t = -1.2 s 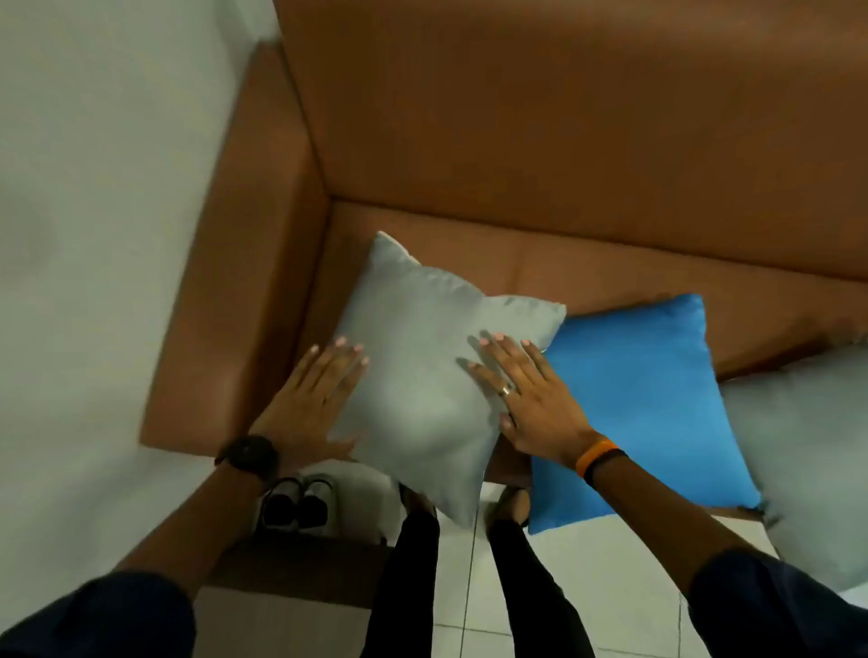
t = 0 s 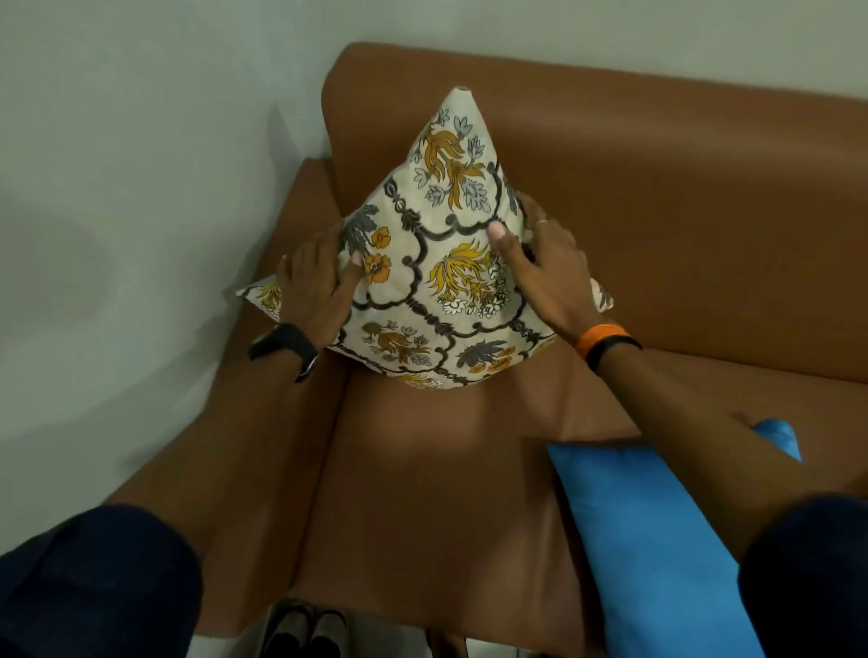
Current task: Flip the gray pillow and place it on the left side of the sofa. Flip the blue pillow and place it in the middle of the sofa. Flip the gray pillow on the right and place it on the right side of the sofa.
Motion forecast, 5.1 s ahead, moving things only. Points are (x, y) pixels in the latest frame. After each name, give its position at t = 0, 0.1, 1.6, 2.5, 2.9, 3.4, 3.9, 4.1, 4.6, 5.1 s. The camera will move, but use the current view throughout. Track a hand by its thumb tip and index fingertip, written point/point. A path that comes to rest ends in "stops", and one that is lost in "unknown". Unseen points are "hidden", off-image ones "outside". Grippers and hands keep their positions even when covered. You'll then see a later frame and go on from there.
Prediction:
gray pillow with cream floral side: (431, 265) (430, 263) (476, 285) (476, 285) (476, 285) (476, 285) (476, 285) (476, 285) hidden hidden
blue pillow with navy patterned side: (671, 556) (671, 556) (782, 569) (809, 306) (765, 329) stops
left hand: (360, 251)/(345, 231) (377, 241)/(351, 208) (682, 526)/(700, 502) (815, 289)/(752, 240) (744, 331)/(683, 281) (867, 636)/outside outside outside outside outside
right hand: (494, 226)/(515, 192) (486, 215)/(511, 179) outside outside outside outside outside outside outside outside

